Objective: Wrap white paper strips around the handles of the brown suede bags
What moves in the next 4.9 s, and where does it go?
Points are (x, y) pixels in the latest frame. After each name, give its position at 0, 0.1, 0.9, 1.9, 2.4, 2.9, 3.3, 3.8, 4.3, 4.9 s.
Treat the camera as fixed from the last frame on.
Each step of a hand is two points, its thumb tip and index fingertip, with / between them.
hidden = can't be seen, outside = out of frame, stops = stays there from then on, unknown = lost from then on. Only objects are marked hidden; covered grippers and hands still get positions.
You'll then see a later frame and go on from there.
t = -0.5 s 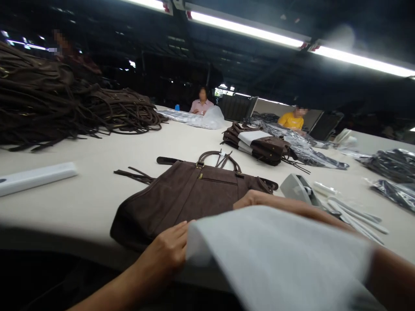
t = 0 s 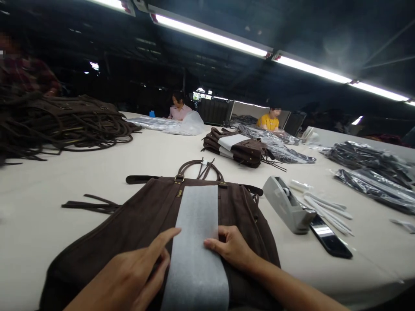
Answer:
white paper strip: (196, 246) (197, 248) (198, 222) (200, 213) (200, 219) (203, 222) (202, 221) (205, 223) (200, 223) (199, 218)
left hand: (163, 262)/(181, 231) (180, 236)/(193, 215) (197, 200)/(196, 199) (193, 197)/(194, 199) (191, 197)/(193, 199) (200, 201)/(202, 201) (196, 198)/(198, 198) (200, 200)/(203, 205) (193, 197)/(193, 199) (194, 189)/(194, 193)
right hand: (204, 243)/(212, 250) (203, 244)/(213, 249) (208, 224)/(216, 233) (205, 174)/(206, 174) (199, 171)/(201, 173) (199, 175)/(200, 179) (215, 167)/(214, 169) (213, 168)/(210, 167) (218, 167)/(218, 168) (208, 175)/(202, 174)

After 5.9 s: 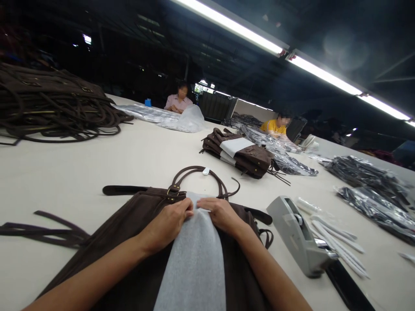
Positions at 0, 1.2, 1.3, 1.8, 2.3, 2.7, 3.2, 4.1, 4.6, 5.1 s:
white paper strip: (196, 252) (194, 287) (194, 286) (199, 259) (199, 258) (191, 276) (189, 270) (185, 281) (184, 287) (180, 296)
left hand: (191, 211)/(190, 217) (199, 228)/(199, 231) (198, 229)/(198, 233) (194, 227)/(196, 231) (195, 222)/(197, 226) (193, 219)/(195, 222) (186, 218)/(188, 219) (185, 212)/(186, 213) stops
right hand: (205, 211)/(193, 212) (218, 193)/(213, 196) (217, 186)/(212, 190) (216, 160)/(215, 164) (204, 143)/(203, 150) (201, 215)/(195, 220) (207, 254)/(200, 246) (209, 276)/(185, 277) (198, 287)/(184, 283) (199, 285)/(183, 287)

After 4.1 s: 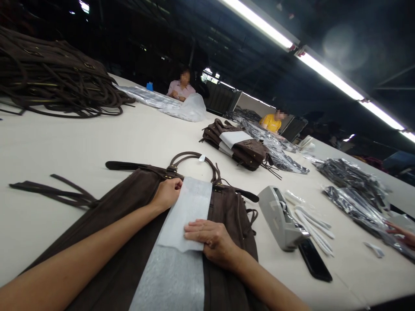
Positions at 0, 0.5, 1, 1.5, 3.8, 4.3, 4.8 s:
white paper strip: (182, 242) (181, 246) (176, 251) (177, 254) (197, 202) (189, 214) (183, 236)
left hand: (184, 191)/(184, 192) (185, 190)/(185, 192) (185, 189)/(185, 191) (182, 183)/(184, 183) unknown
right hand: (201, 240)/(182, 238) (192, 246)/(181, 241) (193, 244)/(180, 243) (198, 248)/(179, 250) (199, 209)/(203, 206) (206, 229)/(198, 208) (206, 232)/(195, 206)

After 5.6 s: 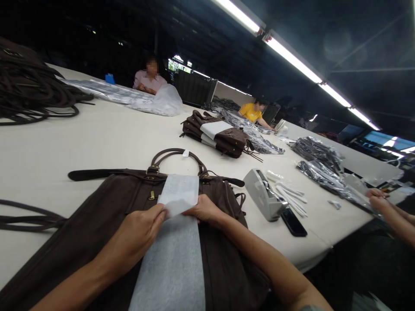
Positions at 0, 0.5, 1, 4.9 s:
white paper strip: (175, 229) (182, 234) (179, 238) (178, 234)
left hand: (166, 212)/(166, 222) (162, 240)/(180, 226) (169, 248)/(183, 236) (178, 250)/(190, 221)
right hand: (181, 213)/(183, 212) (187, 195)/(188, 202) (187, 196)/(192, 206) (290, 222)/(288, 227)

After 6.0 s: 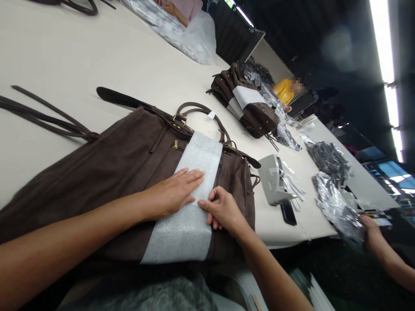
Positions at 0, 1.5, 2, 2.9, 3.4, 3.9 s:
piece of clear tape: hidden (285, 185) (299, 194) (226, 218) (195, 197) (193, 200)
right hand: (199, 202)/(211, 200) (291, 186)/(286, 189) (306, 200)/(301, 204) (235, 220)/(227, 215) (196, 195)/(194, 195) (190, 199)/(201, 194)

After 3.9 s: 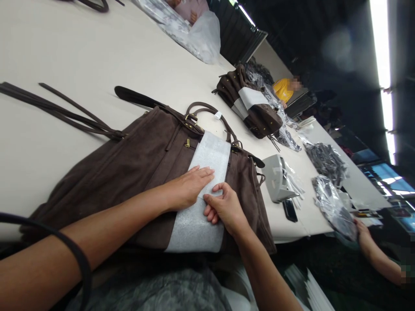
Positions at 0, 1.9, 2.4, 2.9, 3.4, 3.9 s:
piece of clear tape: (206, 195) (220, 189) stops
piece of clear tape: hidden (298, 184) (293, 196) (283, 203) (195, 188) (192, 188)
right hand: (204, 195)/(213, 190) (302, 184)/(298, 187) (293, 199)/(288, 203) (291, 206)/(277, 205) (193, 186)/(192, 195) (191, 189)/(198, 185)

